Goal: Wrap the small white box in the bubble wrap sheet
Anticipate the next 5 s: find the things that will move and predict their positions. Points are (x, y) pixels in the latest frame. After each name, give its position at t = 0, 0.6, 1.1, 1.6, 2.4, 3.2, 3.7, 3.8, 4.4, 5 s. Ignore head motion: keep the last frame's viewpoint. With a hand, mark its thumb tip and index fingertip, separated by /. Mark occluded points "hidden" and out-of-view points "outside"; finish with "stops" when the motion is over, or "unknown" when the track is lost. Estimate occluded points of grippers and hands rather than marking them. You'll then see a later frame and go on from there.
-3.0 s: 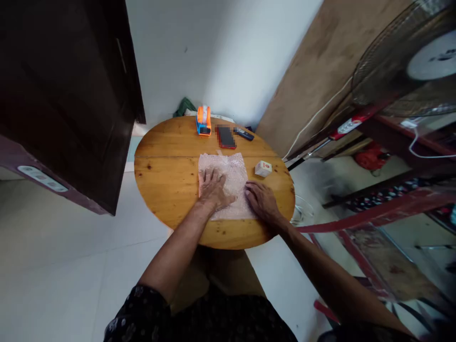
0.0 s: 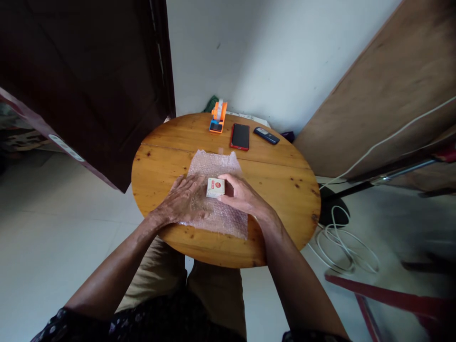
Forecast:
pinkish bubble wrap sheet: (216, 194) (218, 194) (220, 187) (221, 179) (221, 180) (219, 178) (218, 177) (219, 177) (218, 177) (222, 176)
left hand: (207, 213)/(205, 176) (193, 225)/(200, 221) (198, 206)/(201, 210) (206, 177)/(205, 172) (212, 182)/(206, 185) (211, 180)/(205, 182) (199, 180)/(198, 178) (199, 180)/(199, 178) (196, 187)/(192, 183) (204, 182)/(203, 184)
right hand: (221, 196)/(215, 181) (225, 184)/(218, 175) (222, 196)/(214, 182) (227, 184)/(227, 181) (225, 182)/(228, 186) (217, 188)/(218, 187) (217, 192)/(214, 184) stops

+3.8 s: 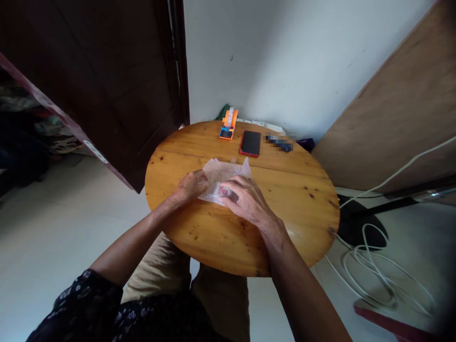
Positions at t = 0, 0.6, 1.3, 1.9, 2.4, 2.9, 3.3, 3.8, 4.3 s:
pinkish bubble wrap sheet: (224, 182) (224, 182) (227, 181) (234, 181) (236, 181) (237, 187) (236, 188) (234, 186) (232, 186)
right hand: (221, 196)/(219, 189) (221, 196)/(217, 188) (219, 197)/(217, 188) (220, 198)/(221, 183) (224, 199)/(221, 181) (239, 185)/(234, 180) (254, 190)/(252, 189) (247, 197)/(252, 195) (242, 193)/(246, 177)

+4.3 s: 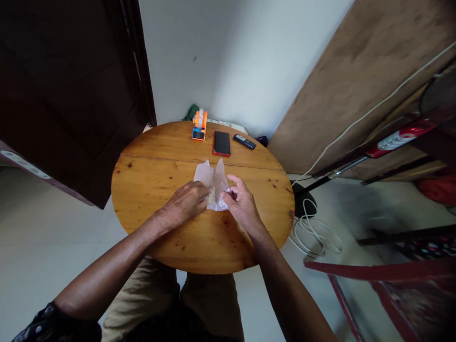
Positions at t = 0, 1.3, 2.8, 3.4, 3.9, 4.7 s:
pinkish bubble wrap sheet: (212, 187) (206, 180) (207, 178) (206, 184) (205, 182) (205, 195)
left hand: (202, 199)/(209, 201) (203, 199)/(210, 180) (205, 194)/(208, 184) (206, 199)/(207, 201) (205, 201)/(207, 202) (201, 199)/(193, 181)
right hand: (222, 193)/(224, 177) (209, 200)/(204, 181) (209, 202)/(202, 184) (214, 178)/(216, 172) (206, 178)/(208, 176) (213, 194)/(207, 195)

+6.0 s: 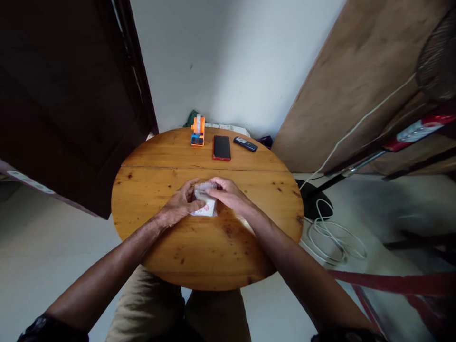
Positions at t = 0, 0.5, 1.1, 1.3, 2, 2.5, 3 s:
left hand: (206, 203)/(201, 180) (206, 196)/(196, 176) (203, 194)/(198, 177) (203, 193)/(198, 178) (199, 191)/(196, 179) stops
right hand: (205, 189)/(204, 189) (204, 184)/(203, 190) (207, 188)/(201, 192) (206, 189)/(200, 193) (209, 192)/(199, 196) (207, 196)/(197, 199) (206, 197)/(197, 200)

